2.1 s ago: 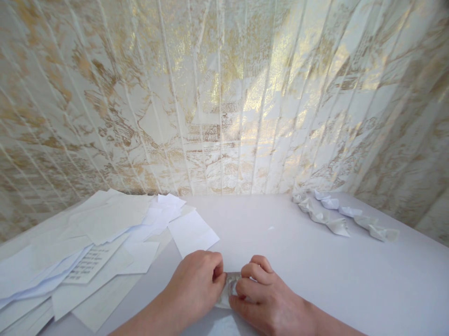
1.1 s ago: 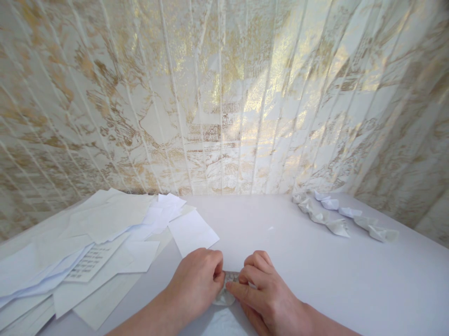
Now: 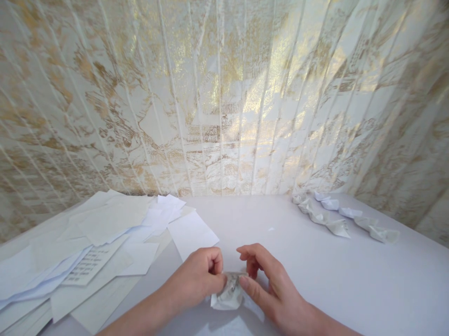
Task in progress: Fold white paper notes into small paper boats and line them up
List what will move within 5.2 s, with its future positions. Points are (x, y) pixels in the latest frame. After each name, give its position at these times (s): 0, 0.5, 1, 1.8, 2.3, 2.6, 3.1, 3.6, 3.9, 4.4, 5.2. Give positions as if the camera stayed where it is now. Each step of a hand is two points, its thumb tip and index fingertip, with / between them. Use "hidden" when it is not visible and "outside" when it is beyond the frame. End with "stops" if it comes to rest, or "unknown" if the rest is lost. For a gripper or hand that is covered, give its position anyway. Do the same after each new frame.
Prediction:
small white paper boat: (229, 291) (230, 295) (232, 284) (227, 293) (226, 299) (228, 295) (232, 275) stops
left hand: (224, 281)/(217, 277) (227, 265)/(223, 263) (210, 283)/(221, 277) (224, 275)/(227, 277) (216, 284)/(222, 294) (215, 283)/(219, 294) (223, 265)/(216, 272) (220, 262)/(216, 282) (217, 265)/(215, 284) (221, 266)/(229, 276) (221, 266)/(229, 279)
right hand: (245, 279)/(239, 259) (247, 283)/(244, 295) (252, 293)/(240, 284) (250, 293)/(239, 304) (246, 295)/(239, 306) (247, 292)/(241, 303) (249, 282)/(247, 295) (242, 289)/(244, 287) (244, 282)/(244, 286) (248, 272)/(242, 279) (247, 270)/(241, 279)

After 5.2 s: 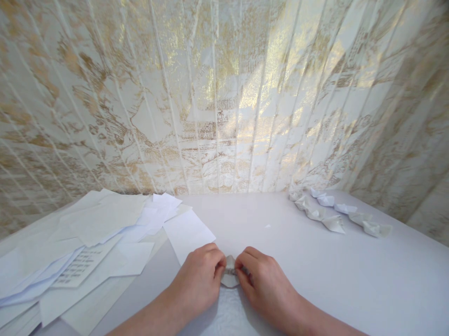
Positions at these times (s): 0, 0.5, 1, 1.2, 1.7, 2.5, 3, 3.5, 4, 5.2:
small white paper boat: (229, 273) (229, 272) (219, 287) (214, 296) (215, 301) (220, 293) (218, 291) (218, 284) (221, 274) (343, 255)
left hand: (217, 265)/(225, 277) (219, 267)/(226, 279) (217, 271)/(224, 269) (215, 278)/(220, 283) (213, 282)/(217, 290) (216, 275)/(218, 283) (216, 274)/(219, 282) (218, 268)/(221, 276) (217, 266)/(204, 279) (227, 270)/(211, 284)
right hand: (243, 268)/(237, 277) (243, 269)/(238, 280) (246, 285)/(237, 301) (240, 286)/(238, 311) (244, 292)/(234, 309) (236, 293)/(231, 306) (245, 289)/(237, 305) (249, 287)/(233, 299) (244, 279)/(235, 290) (347, 252)/(340, 252)

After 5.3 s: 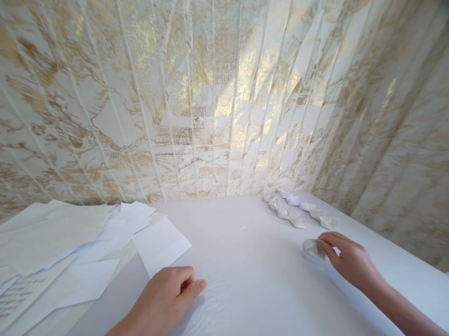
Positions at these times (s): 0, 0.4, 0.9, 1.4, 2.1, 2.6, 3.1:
small white paper boat: (314, 249) (323, 232) (341, 231) (303, 231) stops
blank cream paper sheet: (69, 231) (69, 231) (69, 231) (69, 231) (53, 234) (124, 228) (153, 240)
left hand: (201, 281)/(183, 299) (200, 284)/(184, 299) (200, 283)/(185, 298) (160, 281)/(176, 259) (88, 239)/(85, 230) (137, 241)/(137, 232) (146, 270)/(156, 253)
right hand: (319, 240)/(316, 244) (329, 225)/(324, 231) (343, 217)/(343, 212) (264, 226)/(260, 229) (199, 279)/(196, 295) stops

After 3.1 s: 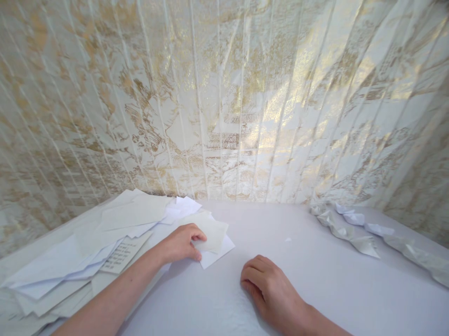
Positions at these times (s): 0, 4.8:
right hand: (248, 278)/(245, 290) (273, 293)/(273, 308)

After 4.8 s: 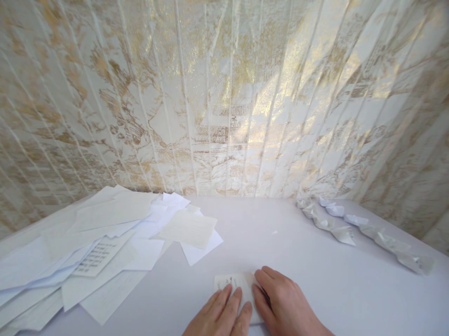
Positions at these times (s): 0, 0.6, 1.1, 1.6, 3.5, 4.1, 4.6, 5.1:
handwritten white paper note: (237, 295) (244, 296) (241, 294) (240, 296) (246, 286) (244, 290) (247, 289) (253, 283)
right hand: (258, 285)/(258, 299) (270, 283)/(262, 274) unknown

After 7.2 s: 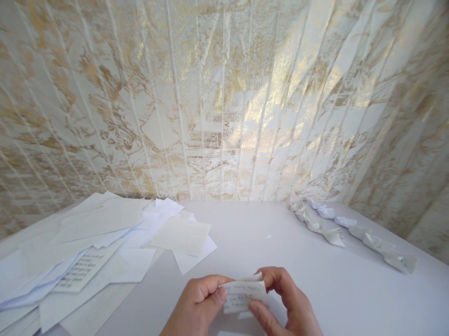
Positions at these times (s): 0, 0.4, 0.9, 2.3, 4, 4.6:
handwritten white paper note: (244, 295) (245, 309) (245, 307) (247, 308) (246, 299) (233, 282)
left hand: (235, 286)/(245, 288) (239, 295)/(244, 311) (244, 305)/(244, 298) (241, 321)/(238, 306) (239, 283)/(226, 301) (225, 268)/(215, 282)
right hand: (254, 299)/(262, 295) (253, 297)/(261, 311) (251, 300)/(262, 321) (254, 297)/(267, 319) (249, 315)/(249, 328) (261, 292)/(269, 315)

